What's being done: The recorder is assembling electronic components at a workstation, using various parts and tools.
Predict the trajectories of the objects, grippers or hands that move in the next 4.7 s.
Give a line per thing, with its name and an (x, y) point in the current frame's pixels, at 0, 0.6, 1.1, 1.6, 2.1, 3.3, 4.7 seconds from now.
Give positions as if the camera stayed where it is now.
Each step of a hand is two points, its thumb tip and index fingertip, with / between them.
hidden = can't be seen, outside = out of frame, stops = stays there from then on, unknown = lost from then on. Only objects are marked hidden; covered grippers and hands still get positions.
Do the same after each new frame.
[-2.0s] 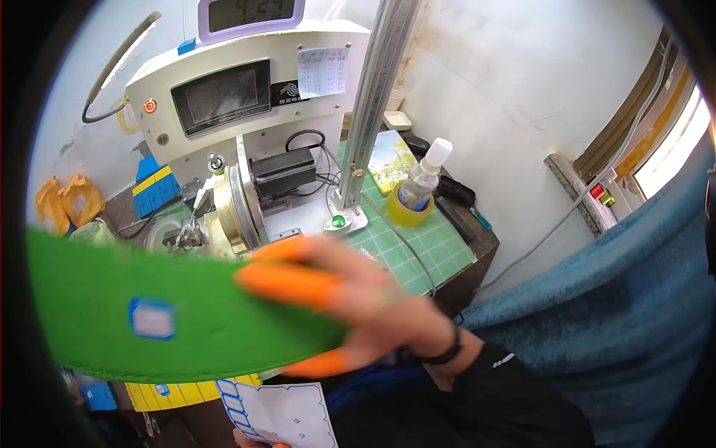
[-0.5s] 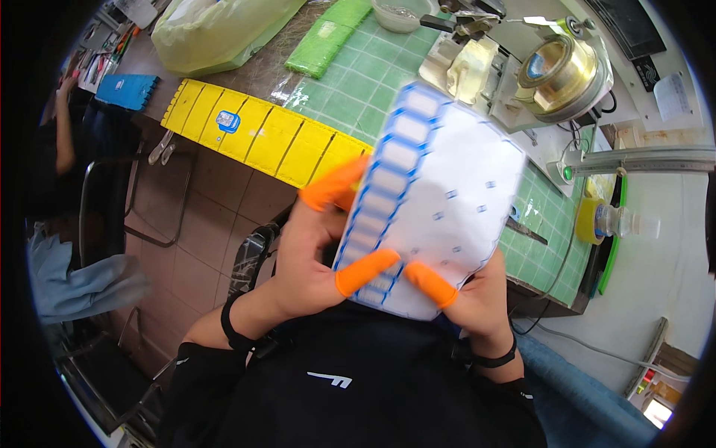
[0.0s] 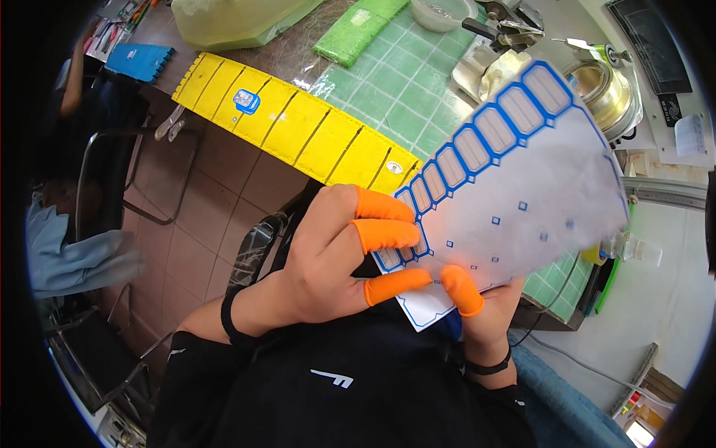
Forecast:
sheet of blue-bordered labels: (503, 196) (454, 212) (505, 230) (514, 267) (522, 231) (514, 224) (513, 223)
small blank blue-bordered label: (416, 241) (417, 238) (410, 243) (411, 246) (270, 117) (239, 96) (206, 78)
left hand: (412, 277)/(407, 236) (413, 287)/(407, 236) (406, 267)/(406, 232) (393, 260)/(403, 238) (255, 128)/(244, 116) (229, 95)/(223, 90) (201, 87)/(195, 76)
right hand: (440, 278)/(465, 228) (445, 258)/(449, 213) (421, 279)/(421, 251) (421, 298)/(428, 250) (462, 283)/(471, 257) (460, 276)/(464, 255) (463, 269)/(463, 253)

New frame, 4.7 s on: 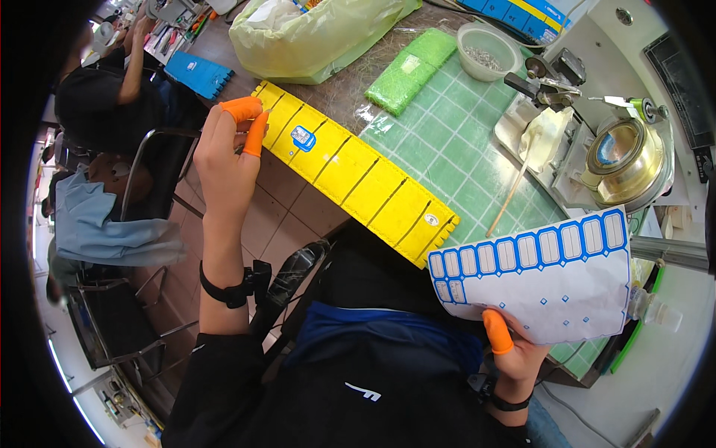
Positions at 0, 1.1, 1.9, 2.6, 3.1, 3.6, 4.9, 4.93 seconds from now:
sheet of blue-bordered labels: (537, 280) (524, 283) (467, 246) (466, 243) (467, 243) (466, 245) (459, 242) (459, 242)
small blank blue-bordered label: (266, 110) (329, 152) stops
left hand: (261, 118)/(256, 106) (323, 192)/(328, 166) (293, 147)/(290, 122) (303, 149)/(299, 132) (293, 137)/(292, 120) stops
right hand: (484, 318)/(486, 303) (467, 326)/(471, 307) (427, 301)/(422, 280) (427, 298)/(423, 278) (426, 298)/(421, 280) (424, 298)/(421, 278) (419, 290)/(415, 272) (419, 290)/(415, 272)

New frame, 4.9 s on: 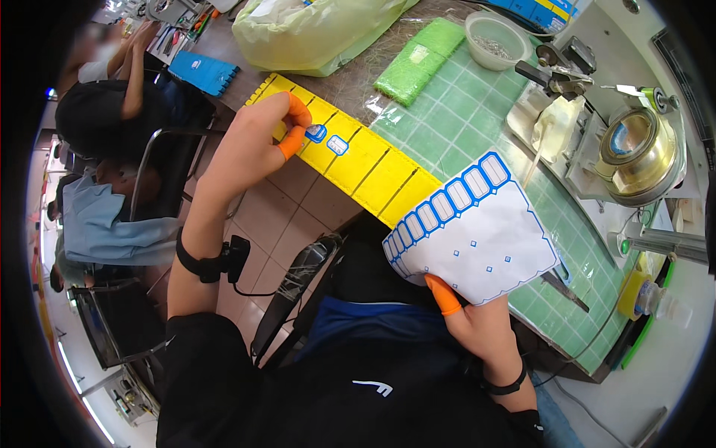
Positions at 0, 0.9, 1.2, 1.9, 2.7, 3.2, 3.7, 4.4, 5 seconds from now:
sheet of blue-bordered labels: (472, 235) (471, 235) (472, 235) (469, 233) (465, 232) (461, 232) (498, 255) (339, 323) hidden
yellow foam board with many narrow sections: (354, 157) (354, 157) (354, 157) (354, 157) (354, 157) (354, 157) (354, 157) (368, 165) (347, 225)
small blank blue-bordered label: (338, 144) (338, 144) (338, 144) (338, 144) (338, 144) (338, 144) (338, 144) (338, 145) (300, 192)
blue label with handwriting: (317, 132) (318, 132) (317, 133) (255, 82) outside hidden hidden hidden hidden
left hand: (297, 131)/(297, 120) (303, 126)/(305, 116) (303, 130)/(303, 121) (256, 88)/(241, 72) outside (278, 1)/outside (364, 281)/(379, 225) (318, 293)/(316, 257) (212, 246)/(222, 217)
right hand: (432, 285)/(429, 266) (432, 286)/(427, 267) (431, 287)/(428, 268) (434, 284)/(428, 264) (433, 282)/(430, 260) (430, 285)/(428, 264) (457, 340)/(457, 316) (437, 306)/(449, 257) (415, 306)/(434, 251)

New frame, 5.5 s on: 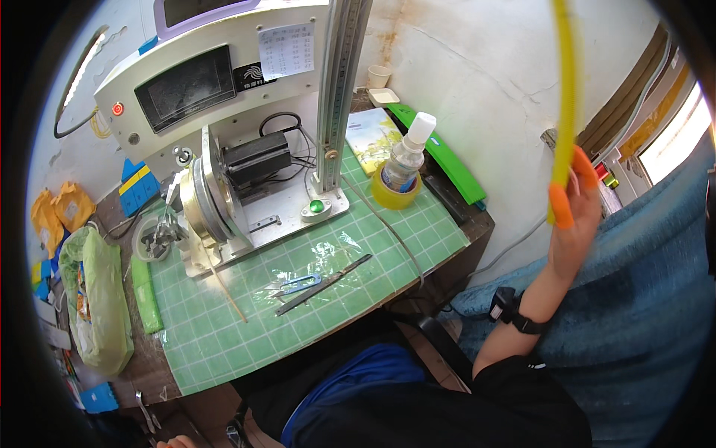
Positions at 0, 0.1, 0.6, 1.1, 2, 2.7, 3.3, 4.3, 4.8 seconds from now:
sheet of blue-bordered labels: hidden hidden (194, 386) (288, 356) (330, 339) (333, 336) (334, 329) (384, 348) (415, 329)
yellow foam board with many narrow sections: (568, 90) (502, 87) (441, 157) stops
yellow foam board with wide sections: (134, 179) (134, 179) (134, 179) (134, 179) (150, 166) (112, 134) (39, 227) (192, 378) (176, 399)
blue foam board with numbered sections: (140, 195) (140, 195) (140, 195) (140, 195) (160, 180) (122, 149) (60, 244) (216, 424) (229, 434)
left hand: outside outside/(175, 443) (203, 425)/(176, 386) (294, 419)/(274, 390) (149, 192)/(125, 178) (100, 159)/(98, 149) unknown
right hand: (546, 189)/(565, 150) (519, 175)/(537, 149) (473, 175)/(484, 157) (350, 368)/(317, 333) (346, 348)/(339, 337) (348, 341)/(347, 340) (353, 334)/(343, 328) (410, 345)/(371, 325) (404, 289)/(384, 301)

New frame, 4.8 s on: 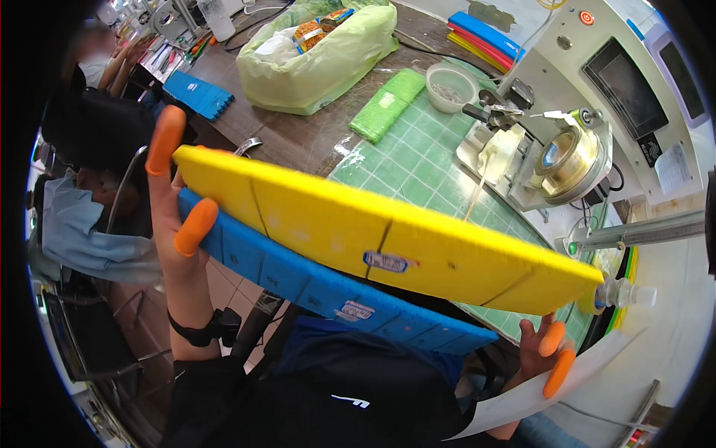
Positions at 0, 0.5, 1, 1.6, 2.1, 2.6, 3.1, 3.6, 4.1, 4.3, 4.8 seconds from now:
sheet of blue-bordered labels: (543, 390) (535, 394) (540, 387) (475, 370) (469, 350) (472, 339) (462, 326) (490, 342) (529, 327) stops
yellow foam board with wide sections: (383, 237) (379, 314) (383, 291) (356, 201) (321, 177) (353, 170) stops
blue foam board with numbered sections: (336, 297) hidden hidden (287, 317) (259, 246) (250, 207) (311, 67) outside (499, 40) (512, 47) (522, 33)
blue foam board: (488, 35) (488, 35) (488, 35) (488, 35) (488, 35) (488, 35) (488, 35) (488, 35) (488, 35) (488, 35) (511, 24)
left hand: (211, 208)/(183, 129) (153, 257)/(175, 257) (168, 268)/(181, 262) (208, 200)/(195, 158) (227, 148)/(229, 126) (191, 111)/(185, 83) (165, 19)/(173, 2) outside (508, 22)/(496, 5) (478, 53)/(485, 31) (496, 27)/(490, 14)
right hand: (566, 363)/(559, 358) (566, 342)/(545, 388) (540, 383)/(524, 372) (494, 373)/(469, 338) (493, 366)/(476, 332) (484, 359)/(481, 313) (475, 340)/(472, 312) (494, 356)/(482, 324) (509, 336)/(494, 350) stops

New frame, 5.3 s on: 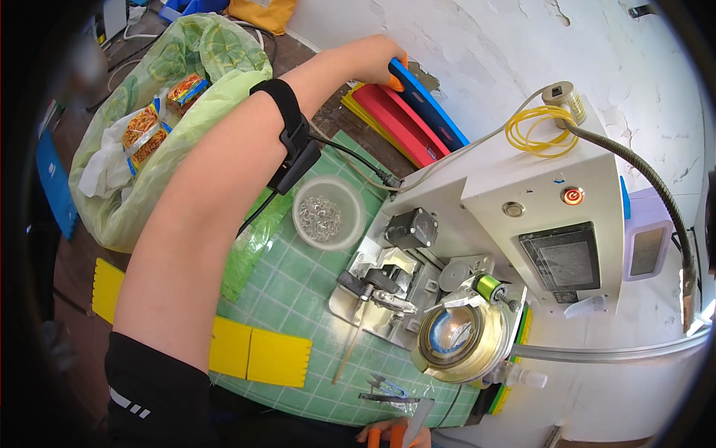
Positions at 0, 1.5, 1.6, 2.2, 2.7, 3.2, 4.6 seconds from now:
sheet of blue-bordered labels: (416, 423) (422, 419) (421, 420) (418, 419) (416, 417) (422, 415) (393, 418)
blue foam board with numbered sections: (434, 103) (446, 112) (443, 112) (428, 120) (441, 116) (443, 116) (437, 100)
blue foam board: (430, 108) (432, 114) (430, 114) (419, 125) (434, 119) (436, 119) (428, 100)
red foam board: (401, 123) (401, 123) (401, 123) (405, 137) (421, 125) (418, 121) (424, 105)
left hand: (396, 90)/(399, 73) (400, 94)/(378, 79) (386, 101)/(372, 77) (378, 117)/(379, 78) (399, 111)/(384, 82) (401, 110)/(382, 87) (382, 121)/(389, 117)
right hand: (402, 430)/(388, 440) (400, 429)/(401, 445) (401, 430)/(402, 446) (404, 430)/(392, 438) (407, 430)/(395, 438) (408, 431)/(393, 438) (399, 443)/(372, 437)

